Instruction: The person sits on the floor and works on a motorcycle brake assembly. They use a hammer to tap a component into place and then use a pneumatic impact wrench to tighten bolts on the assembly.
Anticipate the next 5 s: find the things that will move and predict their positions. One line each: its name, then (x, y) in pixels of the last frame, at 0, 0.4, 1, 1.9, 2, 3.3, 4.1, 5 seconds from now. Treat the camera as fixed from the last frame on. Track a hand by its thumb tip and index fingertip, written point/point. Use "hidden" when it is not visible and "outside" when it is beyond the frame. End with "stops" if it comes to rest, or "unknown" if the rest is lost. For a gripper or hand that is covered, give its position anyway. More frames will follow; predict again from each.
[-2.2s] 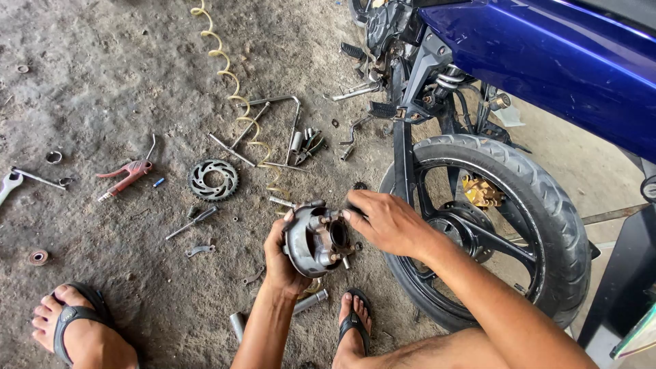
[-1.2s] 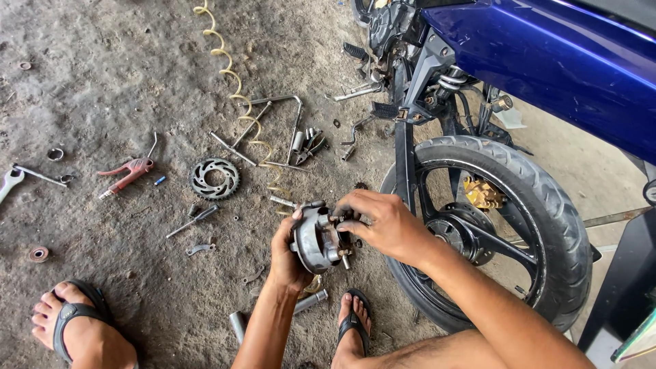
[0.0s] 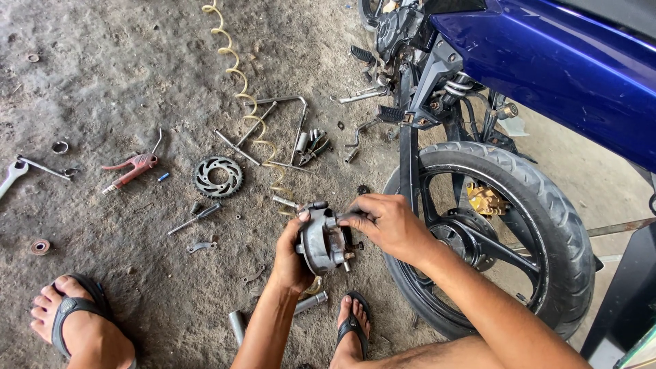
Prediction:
left hand: (304, 204)/(326, 208) (303, 206)/(326, 208) (306, 210)/(320, 209) (306, 212)/(316, 206) (306, 213)/(315, 207) (303, 215)/(311, 203) stops
right hand: (346, 217)/(351, 219) (343, 212)/(350, 225) (339, 209)/(349, 218) (348, 220)/(344, 212) (350, 219)/(345, 211) (342, 223)/(341, 215) (345, 220)/(345, 220) (347, 197)/(350, 225)

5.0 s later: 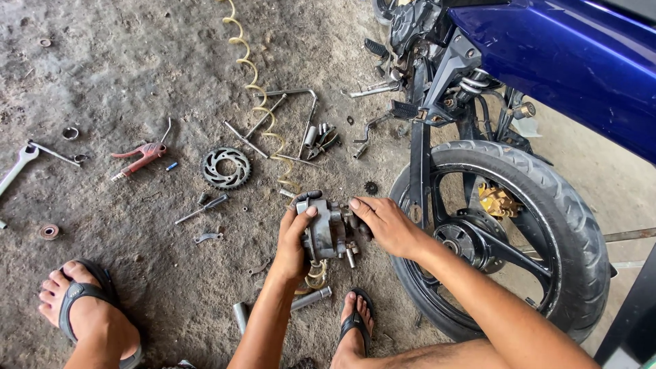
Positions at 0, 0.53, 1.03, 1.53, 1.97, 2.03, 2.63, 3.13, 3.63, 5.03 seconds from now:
grey metal sprocket hub with studs: (322, 229) (321, 230) (319, 229) (319, 227) (318, 228) (317, 228) (319, 227) (308, 225) stops
left hand: (317, 210)/(316, 195) (308, 211)/(317, 202) (310, 217)/(315, 194) (315, 219)/(316, 194) (316, 220)/(316, 194) (316, 221)/(315, 194) (315, 223)/(315, 193) (291, 213)/(302, 188) (292, 215)/(303, 188) (288, 207)/(297, 187)
right hand: (356, 195)/(358, 222) (347, 217)/(340, 208) (349, 216)/(346, 213) (349, 196)/(358, 226) (349, 199)/(360, 230) (347, 200)/(358, 233) (351, 201)/(362, 233) (349, 235)/(346, 230) (348, 241)/(344, 235) (349, 242)/(336, 231)

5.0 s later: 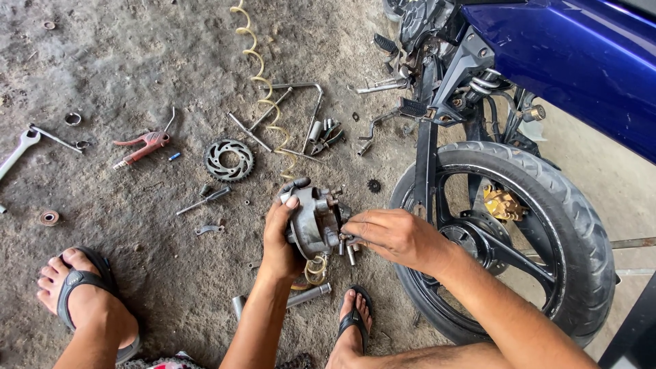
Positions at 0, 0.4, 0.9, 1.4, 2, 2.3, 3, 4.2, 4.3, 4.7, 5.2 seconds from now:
grey metal sprocket hub with studs: (313, 220) (314, 222) (314, 220) (313, 220) (312, 218) (310, 217) (309, 217) (308, 219) (306, 215) (302, 216) (298, 213)
left hand: (295, 201)/(304, 182) (296, 205)/(307, 186) (297, 208)/(305, 184) (296, 211)/(304, 184) (302, 215)/(305, 182) (299, 213)/(303, 181) (298, 211)/(297, 182) (297, 216)/(295, 182) (299, 213)/(296, 183) (299, 223)/(289, 185) (287, 216)/(286, 183)
right hand: (354, 240)/(342, 228) (356, 240)/(346, 230) (352, 238)/(345, 229) (351, 233)/(349, 235) (355, 210)/(367, 248) (353, 217)/(361, 250) (347, 221)/(350, 207) (342, 213)/(364, 243) (351, 205)/(357, 236) (343, 217)/(340, 220) (339, 208)/(335, 214)

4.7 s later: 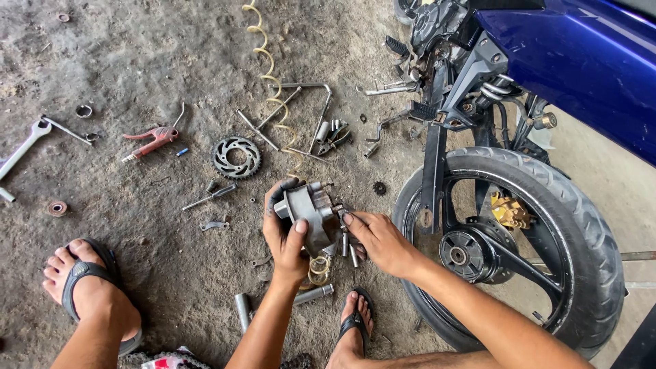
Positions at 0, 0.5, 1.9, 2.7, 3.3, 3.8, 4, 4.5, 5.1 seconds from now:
grey metal sprocket hub with studs: (310, 216) (305, 213) (244, 183) (435, 267) (452, 287) (451, 283) stops
left hand: (307, 224)/(297, 185) (294, 216)/(294, 183) (231, 187)/(228, 163) (370, 239)/(364, 190) (371, 258)/(368, 198) stops
right hand: (350, 219)/(346, 220) (346, 209)/(342, 215) (283, 201)/(286, 211) (412, 223)/(418, 215) (423, 260)/(430, 241) (421, 262)/(437, 252) (420, 263)/(432, 249) (421, 264)/(433, 255) (419, 264)/(431, 256)

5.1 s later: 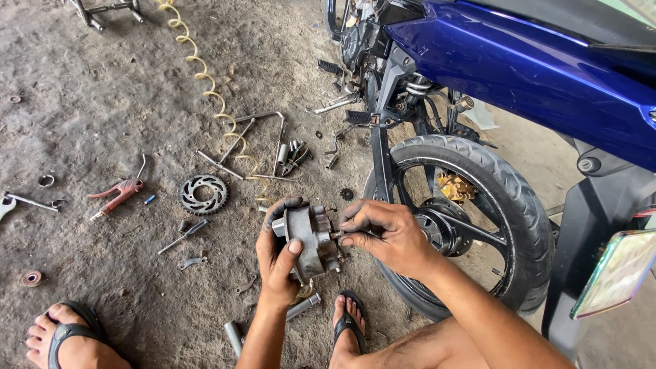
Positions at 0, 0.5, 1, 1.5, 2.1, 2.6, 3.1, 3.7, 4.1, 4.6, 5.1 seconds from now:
grey metal sprocket hub with studs: (309, 240) (311, 245) (305, 241) (290, 233) (248, 232) (248, 239) stops
steel hammer: (289, 313) (289, 313) (289, 313) (289, 313) (289, 313) (289, 313) (289, 313) (289, 313) (274, 299) (283, 277) (300, 197)
dark-handled screwdriver punch: (183, 237) (183, 237) (183, 237) (183, 237) (183, 237) (183, 237) (183, 237) (183, 237) (202, 241) (232, 224) (256, 235)
left hand: (299, 249)/(295, 201) (291, 231)/(304, 205) (298, 247)/(289, 205) (283, 241)/(281, 198) (263, 213)/(246, 217) (238, 223)/(224, 230) (199, 264)/(192, 268) (196, 257)/(187, 239) (192, 255)/(188, 257) (235, 226)/(235, 218) (258, 239)/(261, 230)
right hand: (344, 246)/(351, 237) (344, 237)/(339, 218) (336, 235)/(337, 229) (324, 226)/(319, 226) (325, 229)/(322, 228) (333, 225)/(328, 226) (331, 229)/(327, 227) (320, 310)/(316, 304) (287, 318)/(287, 317) (300, 325)/(306, 323) (305, 261)/(312, 264)

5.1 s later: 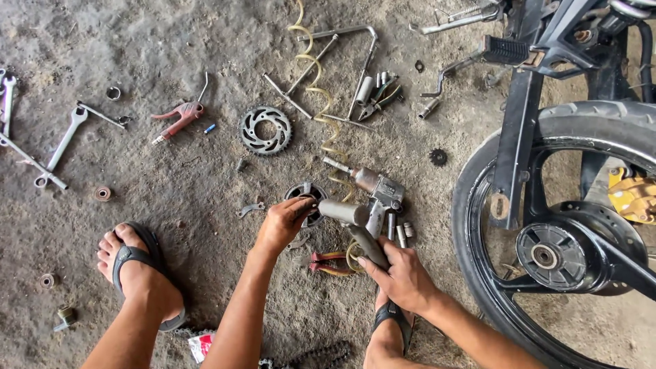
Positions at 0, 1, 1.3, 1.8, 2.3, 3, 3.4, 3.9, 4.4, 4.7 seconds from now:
steel hammer: (356, 227) (338, 221) (335, 220) (337, 211) (333, 218) (328, 218) (321, 217) (322, 216) (327, 242) (317, 296)
dark-handled screwdriver punch: (309, 206) (303, 203) (301, 203) (302, 201) (298, 201) (292, 201) (291, 202) (291, 203) (276, 196) (242, 190)
left hand: (311, 210)/(316, 200) (309, 209)/(315, 200) (306, 209)/(315, 201) (305, 205)/(312, 199) (304, 206)/(310, 199) (301, 206)/(306, 196) (300, 206)/(306, 200) (301, 207)/(306, 199) (286, 196)/(290, 192) (253, 189)/(251, 182)
right hand: (364, 261)/(372, 265) (353, 251)/(361, 249) (352, 251)/(353, 239) (346, 241)/(356, 236) (351, 250)/(357, 241) (344, 247)/(348, 234) (346, 246)/(351, 242) (344, 243)/(350, 242) (342, 263)/(349, 260) (338, 306)/(348, 305)

